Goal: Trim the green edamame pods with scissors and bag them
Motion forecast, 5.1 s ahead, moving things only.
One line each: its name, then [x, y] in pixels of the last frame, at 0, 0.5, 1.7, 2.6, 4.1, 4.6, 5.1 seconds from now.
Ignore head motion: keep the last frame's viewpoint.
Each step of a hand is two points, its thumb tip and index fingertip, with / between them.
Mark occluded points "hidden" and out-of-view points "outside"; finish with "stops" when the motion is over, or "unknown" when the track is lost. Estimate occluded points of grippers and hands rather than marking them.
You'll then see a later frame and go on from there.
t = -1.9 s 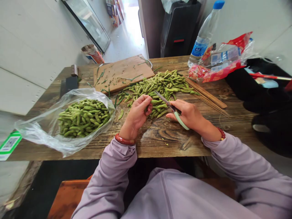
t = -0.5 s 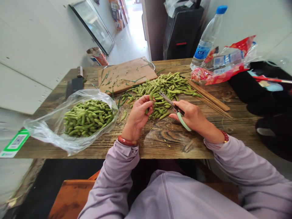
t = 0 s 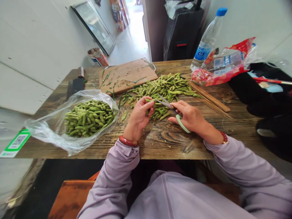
small handful of green edamame pods: [149, 105] [155, 107] [158, 109] [153, 110] [153, 106] [155, 109] [156, 110]
left hand: [157, 103]/[152, 101] [165, 107]/[160, 105] [169, 109]/[170, 110] [157, 103]/[157, 105] [163, 106]/[160, 107] [168, 110]/[167, 109] [169, 112]/[168, 112]

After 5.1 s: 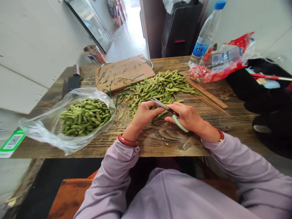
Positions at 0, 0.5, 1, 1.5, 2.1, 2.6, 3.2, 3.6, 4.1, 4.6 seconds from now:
small handful of green edamame pods: [153, 108] [150, 106] [151, 111] [146, 108] [157, 111] [150, 106] [151, 106] [152, 107] [151, 106] [147, 109]
left hand: [166, 109]/[165, 109] [157, 99]/[153, 102] [161, 102]/[156, 104] [151, 95]/[149, 102] [160, 113]/[160, 112] [158, 107]/[156, 107] [162, 106]/[161, 106] [162, 108]/[161, 108] [159, 106]/[156, 106] [155, 101]/[151, 101]
right hand: [165, 119]/[165, 110] [165, 118]/[166, 105] [164, 119]/[165, 106] [167, 113]/[167, 104] [168, 113]/[167, 105] [167, 114]/[167, 104] [166, 119]/[165, 106] [167, 118]/[166, 109] [168, 116]/[167, 107] [166, 118]/[165, 105]

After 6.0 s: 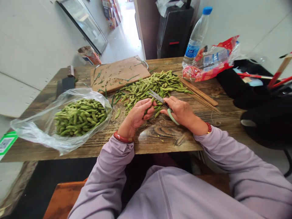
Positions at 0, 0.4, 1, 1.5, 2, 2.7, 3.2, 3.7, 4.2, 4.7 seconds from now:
scissors with mint-green handles: [166, 105] [167, 102] [169, 103] [169, 99] [169, 101] [165, 109] [165, 109] [165, 111] [166, 106] [165, 107]
small handful of green edamame pods: [148, 108] [132, 108] hidden hidden hidden hidden hidden hidden hidden hidden
small handful of green edamame pods: hidden hidden hidden hidden [146, 105] [147, 107] [148, 108] [148, 106] [140, 99] [144, 104]
left hand: [156, 101]/[156, 106] [136, 100]/[137, 104] [105, 101]/[109, 101] [154, 98]/[155, 98] [148, 106]/[150, 106] [154, 105]/[158, 108] [156, 106]/[161, 108] [154, 106]/[156, 107] [146, 100]/[144, 100] [148, 100]/[146, 103]
right hand: [162, 111]/[163, 102] [164, 110]/[165, 102] [163, 109]/[164, 99] [165, 105]/[165, 94] [165, 107]/[164, 96] [161, 116]/[159, 105] [160, 118]/[159, 107] [162, 117]/[160, 107] [163, 113]/[161, 101] [162, 115]/[159, 102]

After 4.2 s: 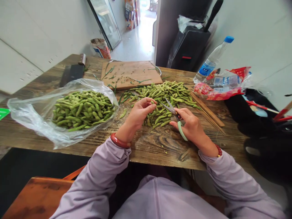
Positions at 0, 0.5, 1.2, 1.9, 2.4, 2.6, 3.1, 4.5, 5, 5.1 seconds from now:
small handful of green edamame pods: [153, 103] [156, 110] [157, 111] [157, 110] [154, 106] [145, 105] [156, 117] [155, 112] stops
left hand: [159, 106]/[156, 105] [162, 108]/[158, 109] [165, 110]/[160, 112] [165, 109]/[160, 113] [158, 103]/[154, 107] [148, 97]/[144, 101] [160, 119]/[158, 119] [165, 114]/[166, 115] [169, 117]/[169, 116] [168, 117]/[168, 117]
right hand: [171, 122]/[172, 110] [169, 124]/[170, 110] [168, 126]/[170, 111] [167, 126]/[169, 112] [169, 124]/[170, 114] [170, 122]/[172, 112] [170, 122]/[171, 112] [168, 127]/[168, 115] stops

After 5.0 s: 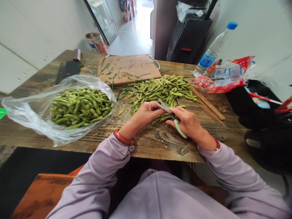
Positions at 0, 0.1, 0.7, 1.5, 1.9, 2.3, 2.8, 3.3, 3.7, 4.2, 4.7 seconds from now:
small handful of green edamame pods: [155, 109] [155, 109] [153, 102] [152, 101] [141, 104] hidden hidden hidden [149, 106] [150, 105] [153, 108]
left hand: [168, 112]/[168, 111] [167, 112]/[168, 112] [159, 102]/[156, 103] [155, 99]/[152, 101] [145, 97]/[146, 98] [146, 109]/[143, 108] [153, 111]/[151, 109] [155, 115]/[153, 113] [154, 110]/[154, 109] [161, 108]/[158, 106] [165, 113]/[165, 112]
right hand: [167, 122]/[166, 111] [167, 122]/[166, 112] [169, 119]/[170, 105] [168, 119]/[169, 109] [168, 119]/[169, 109] [168, 119]/[169, 109] [168, 119]/[169, 109] [168, 119]/[169, 109] [169, 119]/[169, 109] [167, 122]/[167, 110] [166, 123]/[166, 112]

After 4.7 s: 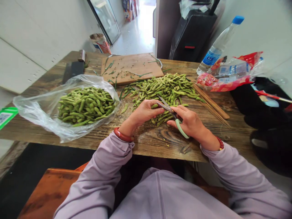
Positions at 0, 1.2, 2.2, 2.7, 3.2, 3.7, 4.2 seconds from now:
small handful of green edamame pods: [155, 106] [157, 105] [151, 100] [153, 100] [154, 101] [153, 103] [156, 106]
left hand: [166, 111]/[166, 110] [164, 107]/[160, 106] [155, 99]/[152, 102] [155, 110]/[155, 111] [160, 104]/[159, 103] [163, 105]/[159, 105] [169, 110]/[166, 109]

